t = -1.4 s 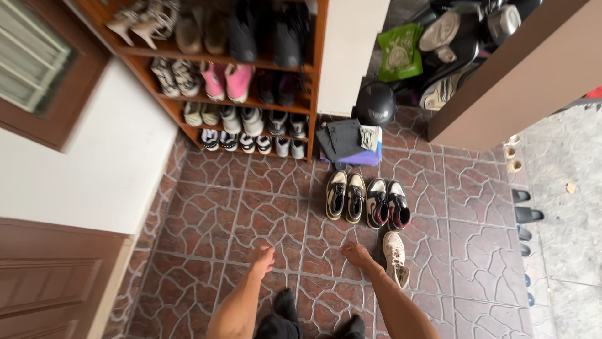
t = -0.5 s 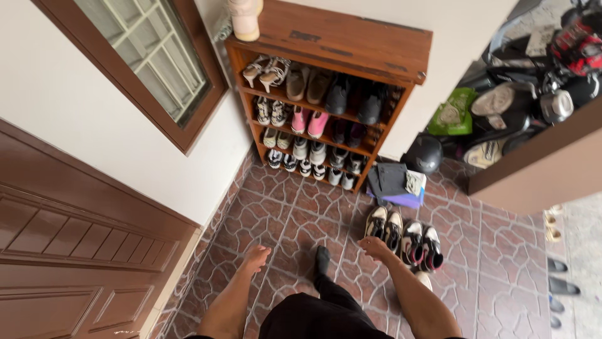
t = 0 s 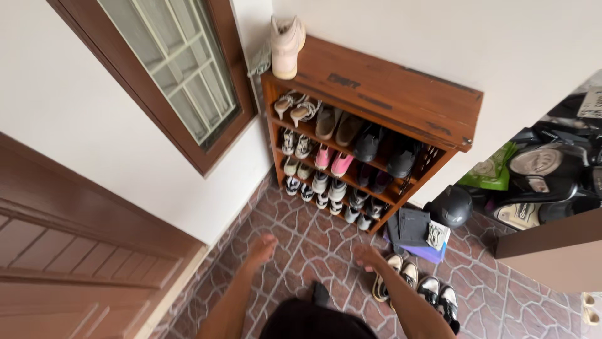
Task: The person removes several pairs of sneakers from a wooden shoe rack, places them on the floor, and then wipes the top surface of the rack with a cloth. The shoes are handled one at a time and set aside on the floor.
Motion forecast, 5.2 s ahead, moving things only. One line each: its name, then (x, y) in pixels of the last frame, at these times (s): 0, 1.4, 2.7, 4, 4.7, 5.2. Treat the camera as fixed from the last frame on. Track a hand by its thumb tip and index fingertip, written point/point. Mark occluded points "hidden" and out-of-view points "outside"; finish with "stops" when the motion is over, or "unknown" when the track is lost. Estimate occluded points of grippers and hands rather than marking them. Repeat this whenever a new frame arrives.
off-white high-top sneaker: (287, 47) (287, 47) (294, 64) (316, 59) (335, 100) (346, 173)
left hand: (281, 232)/(281, 233) (249, 72)/(252, 73) (282, 33)/(288, 40) (293, 37)/(303, 40) (308, 96)/(317, 91) (322, 189)/(336, 177)
right hand: (346, 243)/(348, 243) (300, 98)/(298, 100) (305, 41)/(301, 51) (303, 52)/(323, 50) (319, 115)/(349, 106) (332, 211)/(358, 189)

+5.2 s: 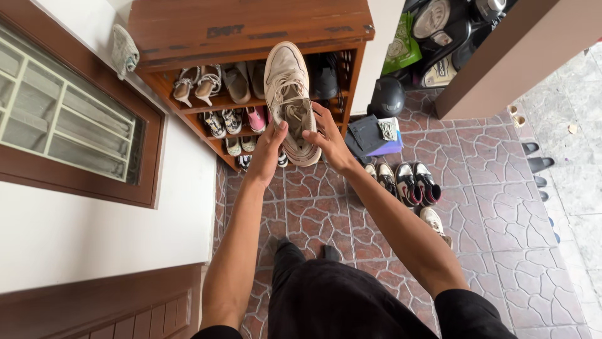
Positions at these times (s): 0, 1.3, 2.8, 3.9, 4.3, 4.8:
off-white high-top sneaker: (293, 102) (379, 241) (428, 231) (416, 219) stops
left hand: (281, 123)/(286, 108) (407, 289)/(404, 276) (459, 247)/(455, 242) (435, 244)/(434, 245) (433, 244)/(428, 245) (433, 246)/(425, 244)
right hand: (305, 136)/(311, 103) (422, 292)/(413, 258) (472, 256)/(461, 235) (445, 251)/(439, 239) stops

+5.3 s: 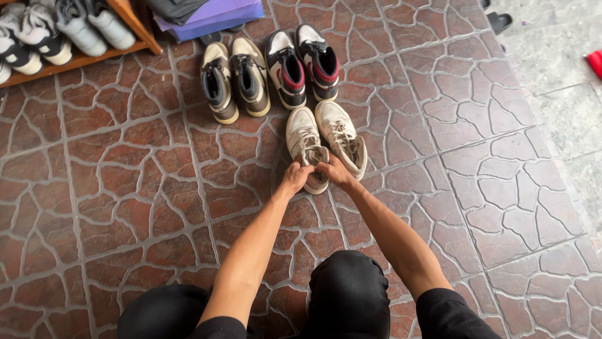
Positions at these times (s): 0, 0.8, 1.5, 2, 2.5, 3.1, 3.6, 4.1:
off-white high-top sneaker: (307, 148) (313, 132) stops
left hand: (314, 167)/(310, 168) (275, 156)/(269, 160) (209, 160)/(207, 170) (117, 257)/(115, 259) outside outside outside outside
right hand: (321, 166)/(316, 157) (323, 144)/(322, 134) (306, 130)/(317, 124) (285, 151)/(297, 151) (112, 54)/(175, 89) outside outside outside

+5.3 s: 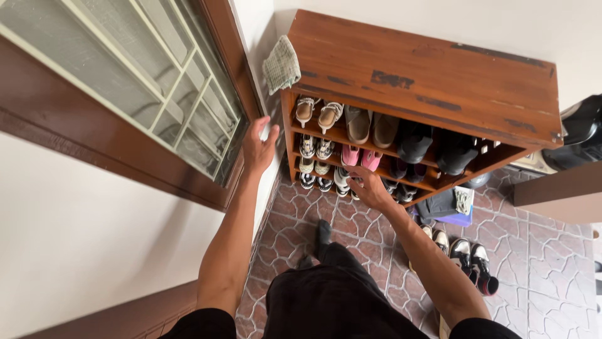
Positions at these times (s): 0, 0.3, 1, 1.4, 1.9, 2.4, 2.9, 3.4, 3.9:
grey-green checked cloth: (281, 65) (281, 65) (282, 48) (292, 49) (300, 30) (293, 25) (309, 19) (298, 11) (302, 33)
left hand: (277, 126)/(268, 117) (294, 84)/(271, 63) (302, 50)/(287, 28) (313, 56)/(301, 30) (322, 34)/(307, 9) (314, 28)/(298, 5) (330, 26)/(317, 1) (320, 13)/outside (322, 39)/(310, 15)
right hand: (349, 179)/(348, 165) (344, 125)/(341, 113) (329, 43)/(333, 26) (329, 34)/(332, 17) (339, 28)/(335, 14) (343, 27)/(342, 13) (346, 29)/(342, 13) (350, 30)/(343, 17) (350, 26)/(343, 13)

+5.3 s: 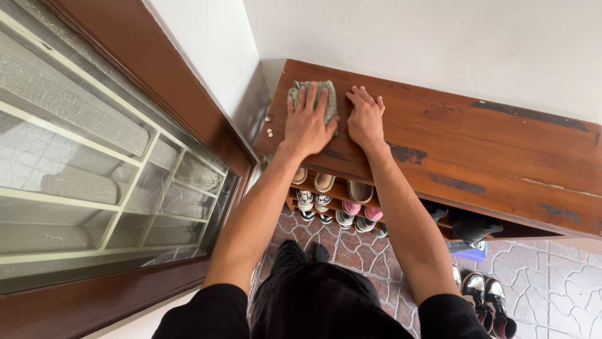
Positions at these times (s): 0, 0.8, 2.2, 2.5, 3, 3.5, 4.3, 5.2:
grey-green checked cloth: (313, 105) (302, 95) (305, 105) (317, 87) (305, 85) (317, 96) (328, 90) (315, 123)
left hand: (336, 118)/(323, 88) (326, 107)/(311, 77) (328, 118)/(315, 88) (343, 96)/(327, 68) (327, 99)/(313, 69) (339, 110)/(326, 80) (353, 103)/(339, 73) (289, 110)/(292, 89)
right hand: (359, 108)/(348, 95) (361, 107)/(350, 96) (365, 104)/(361, 85) (367, 103)/(365, 82) (361, 101)/(354, 92) (363, 106)/(354, 96) (372, 111)/(368, 96) (306, 134)/(317, 106)

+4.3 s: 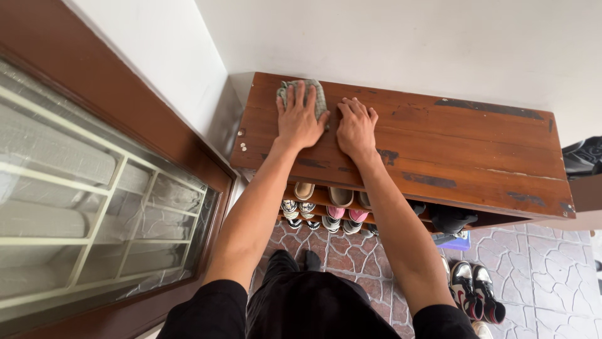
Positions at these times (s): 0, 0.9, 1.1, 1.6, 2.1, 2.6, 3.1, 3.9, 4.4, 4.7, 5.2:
grey-green checked cloth: (302, 104) (294, 136) (308, 143) (295, 130) (302, 133) (295, 145) (298, 126) (311, 126) (296, 140) (313, 152) (319, 124)
left hand: (327, 113)/(311, 86) (267, 126)/(268, 106) (272, 122)/(266, 106) (270, 120)/(268, 105) (269, 119)/(268, 105) (266, 114)/(266, 100) (263, 115)/(262, 102) (266, 116)/(266, 103) (265, 121)/(267, 108) (266, 121)/(267, 108) (266, 125)/(266, 113)
right hand: (346, 119)/(340, 105) (286, 148)/(294, 120) (294, 150)/(311, 125) (285, 137)/(290, 114) (290, 138)/(300, 115) (285, 157)/(291, 131) (284, 131)/(293, 109) (296, 133)/(307, 109) (286, 149)/(292, 124) (303, 161)/(311, 135) (307, 131)/(316, 110)

